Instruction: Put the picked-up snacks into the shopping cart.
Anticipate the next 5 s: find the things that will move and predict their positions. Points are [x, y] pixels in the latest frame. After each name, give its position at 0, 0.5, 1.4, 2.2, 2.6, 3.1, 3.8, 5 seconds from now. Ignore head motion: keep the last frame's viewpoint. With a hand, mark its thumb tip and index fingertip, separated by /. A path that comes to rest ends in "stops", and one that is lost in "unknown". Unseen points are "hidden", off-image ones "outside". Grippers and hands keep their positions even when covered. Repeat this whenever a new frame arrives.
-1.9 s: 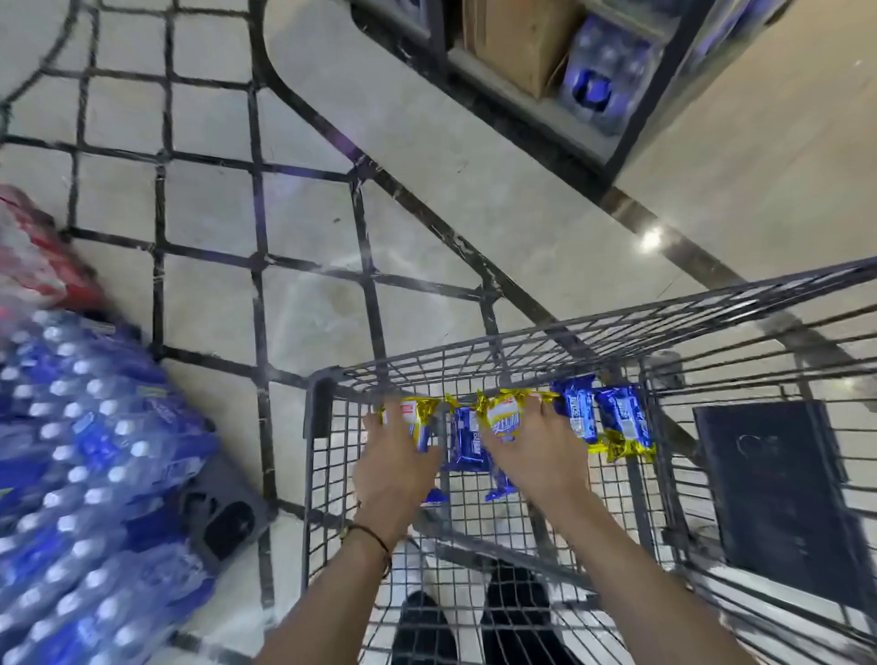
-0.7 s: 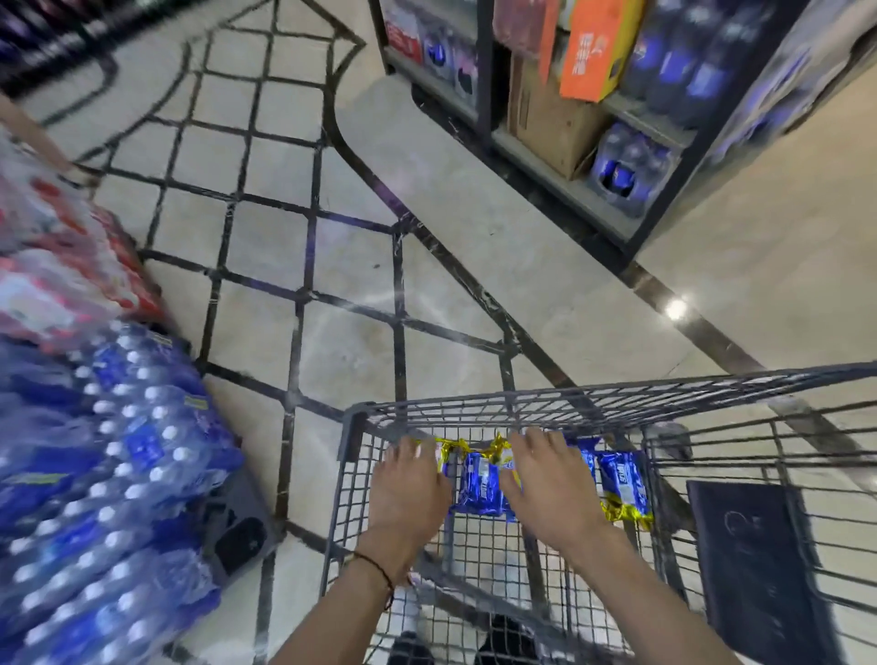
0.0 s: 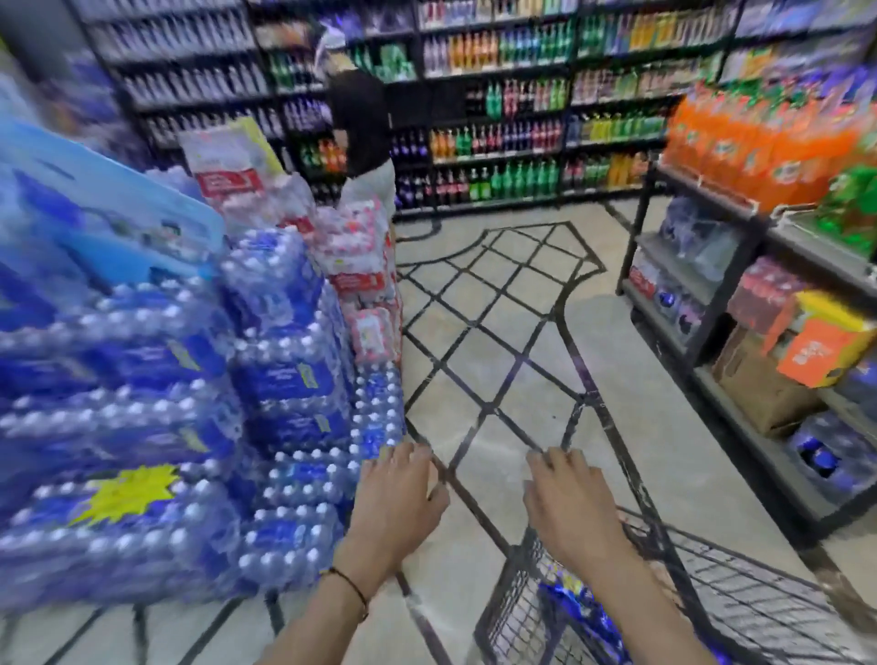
left hand: [441, 488]/[426, 469] outside unknown
right hand: [534, 494]/[539, 475] outside outside unknown

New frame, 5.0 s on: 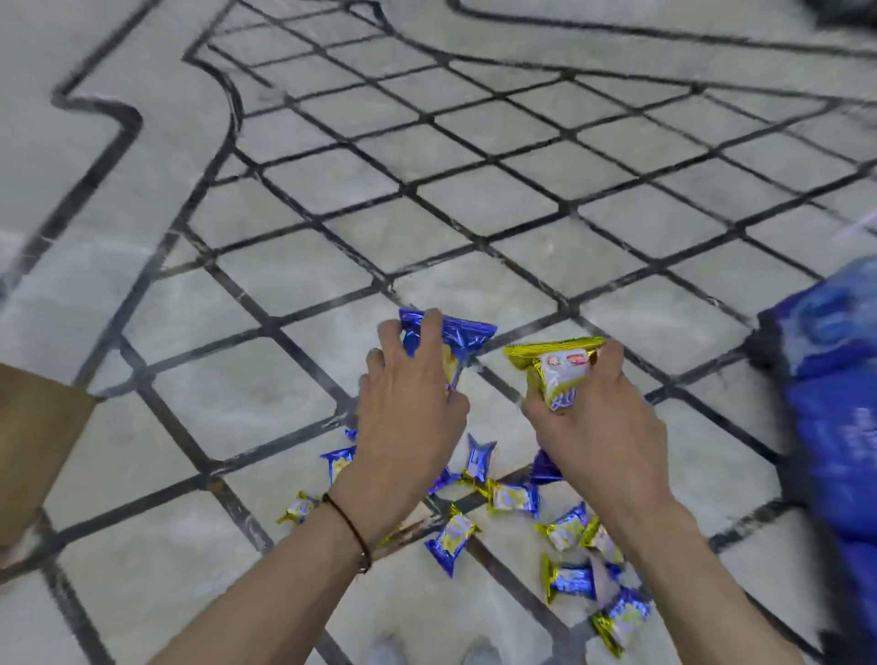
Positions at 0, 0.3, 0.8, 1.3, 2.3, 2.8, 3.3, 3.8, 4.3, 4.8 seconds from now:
blue and gold snack packet: [445, 351] [560, 54] hidden hidden hidden hidden hidden hidden hidden hidden
blue and gold snack packet: [559, 391] [826, 214] hidden hidden hidden hidden hidden hidden hidden hidden
left hand: [447, 391]/[434, 313] [570, 164]/outside unknown
right hand: [533, 391]/[599, 354] [820, 156]/outside unknown

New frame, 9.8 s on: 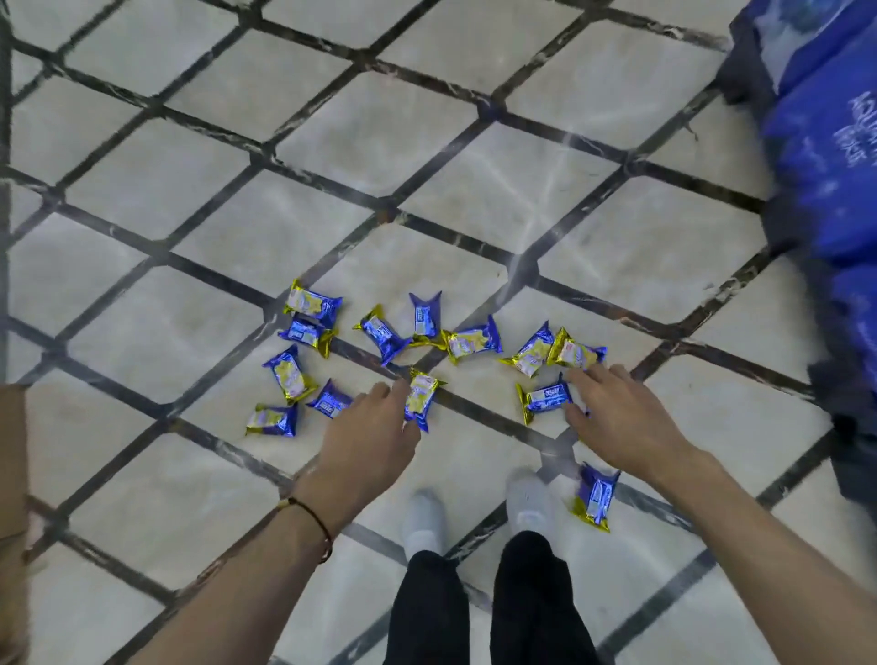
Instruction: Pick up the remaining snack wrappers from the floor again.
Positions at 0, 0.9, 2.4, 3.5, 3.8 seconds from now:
left hand: [409, 417]/[404, 390] [433, 404]/[425, 375] unknown
right hand: [569, 405]/[568, 379] [548, 422]/[535, 392] unknown

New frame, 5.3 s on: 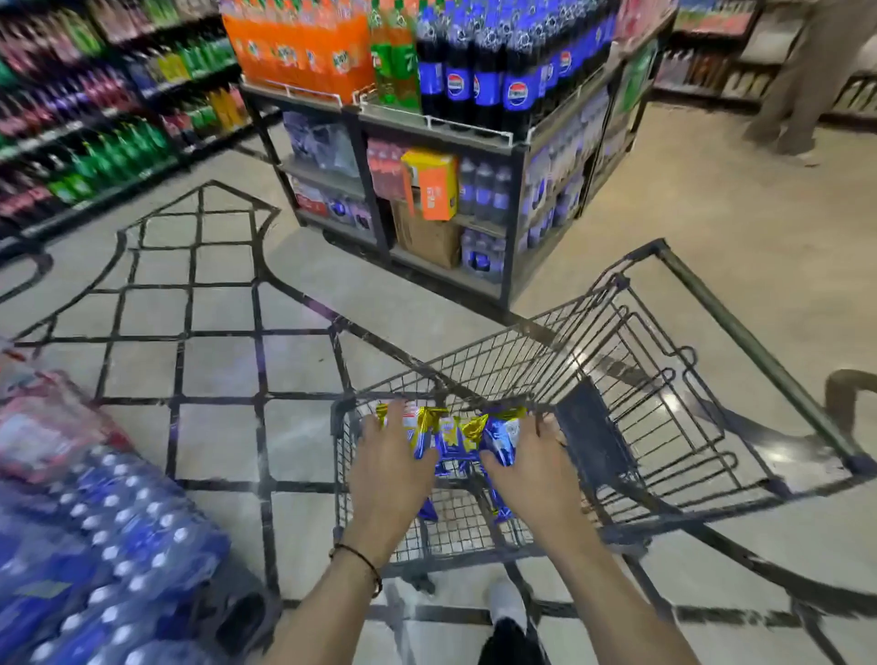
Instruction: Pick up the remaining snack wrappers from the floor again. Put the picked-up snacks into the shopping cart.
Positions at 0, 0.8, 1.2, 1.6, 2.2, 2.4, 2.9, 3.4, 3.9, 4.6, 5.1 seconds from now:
blue and gold snack packet: [415, 436] [432, 478] [436, 488] [437, 499] [437, 499] [437, 499] [437, 499] hidden hidden hidden hidden
blue and gold snack packet: [499, 443] [474, 474] [466, 487] [472, 490] [472, 490] [472, 490] [472, 490] hidden hidden hidden hidden
left hand: [431, 446]/[401, 399] [442, 483]/[418, 458] [448, 492]/[425, 468] [429, 477]/[414, 460] [396, 380]/[390, 363] [374, 361]/[362, 351] [281, 443]/[257, 437] outside unknown
right hand: [484, 446]/[521, 421] [463, 468]/[485, 462] [455, 481]/[482, 470] [469, 470]/[487, 461] [460, 376]/[470, 363] [446, 358]/[457, 341] [355, 395]/[354, 369] outside unknown

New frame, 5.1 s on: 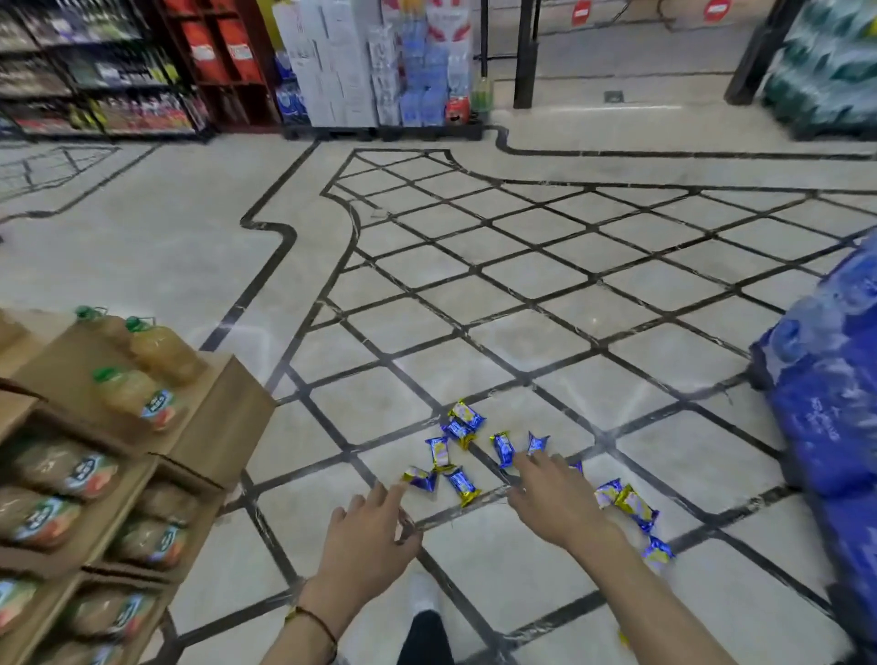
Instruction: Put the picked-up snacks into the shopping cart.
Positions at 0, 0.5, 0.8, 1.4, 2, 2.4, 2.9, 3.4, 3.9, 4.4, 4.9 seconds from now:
blue and gold snack packet: [419, 479] [419, 479] [419, 479] [427, 480] [426, 476] [418, 398] [403, 205] [393, 70] [568, 83] hidden hidden
blue and gold snack packet: [462, 485] [462, 485] [462, 485] [458, 481] [458, 477] [447, 391] [462, 214] [475, 63] [697, 165] hidden hidden
left hand: [419, 529]/[408, 478] [392, 468]/[390, 444] [404, 473]/[406, 457] [418, 484]/[426, 466] [422, 484]/[418, 470] [422, 403]/[411, 388] [421, 208]/[392, 201] [417, 76]/[369, 52] [604, 107]/[564, 57] unknown
right hand: [512, 483]/[517, 460] [464, 431]/[470, 425] [455, 464]/[457, 454] [453, 486]/[459, 459] [455, 484]/[457, 460] [439, 397]/[445, 368] [450, 223]/[465, 183] [458, 86]/[491, 10] [631, 172]/[778, 55] unknown

